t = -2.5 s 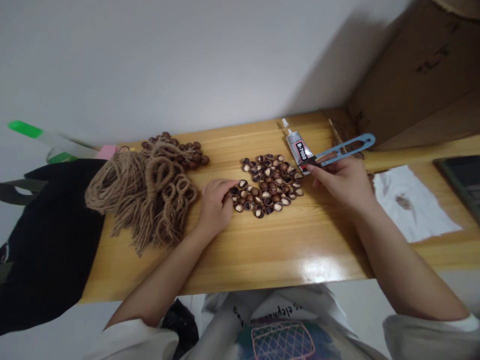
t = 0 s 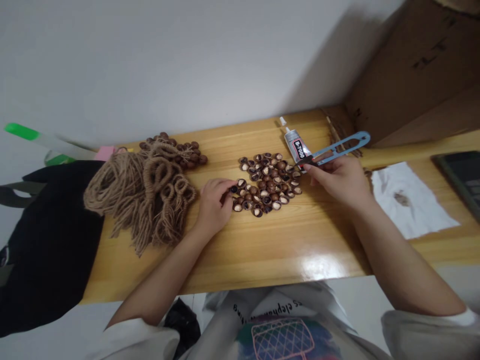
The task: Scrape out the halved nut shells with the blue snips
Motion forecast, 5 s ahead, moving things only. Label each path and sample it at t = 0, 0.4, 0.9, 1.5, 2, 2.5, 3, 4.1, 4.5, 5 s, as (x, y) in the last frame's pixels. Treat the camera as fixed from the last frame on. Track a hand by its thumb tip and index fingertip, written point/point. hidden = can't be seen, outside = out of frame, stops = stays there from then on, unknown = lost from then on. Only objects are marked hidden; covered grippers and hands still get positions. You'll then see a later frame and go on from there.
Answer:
blue snips: (335, 150) (335, 151) (334, 151) (334, 151) (334, 151) (334, 151) (334, 150) (333, 151) (333, 151) (322, 163)
left hand: (228, 194)/(239, 185) (231, 193)/(237, 186) (231, 193)/(238, 185) (231, 192)/(237, 186) (230, 192)/(235, 186) (226, 191)/(235, 185) (228, 192)/(234, 185) (231, 192)/(236, 185) (237, 194)/(240, 185) (255, 209)/(254, 197)

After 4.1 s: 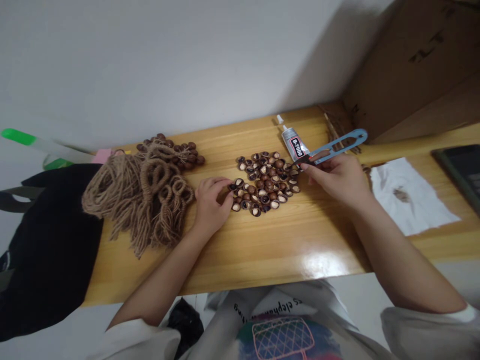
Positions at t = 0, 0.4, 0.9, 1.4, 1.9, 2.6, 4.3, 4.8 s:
blue snips: (331, 148) (331, 149) (320, 160) (320, 159) (319, 158) (312, 156) hidden hidden
left hand: (229, 192)/(234, 185) (235, 194)/(238, 185) (253, 208)/(253, 197) (262, 220)/(260, 197) (259, 215)/(257, 197) (247, 192)/(250, 186) unknown
right hand: (299, 166)/(306, 165) (297, 168)/(305, 169) (291, 174)/(297, 176) (291, 174)/(301, 180) (291, 173)/(299, 177) (288, 171)/(291, 166) unknown

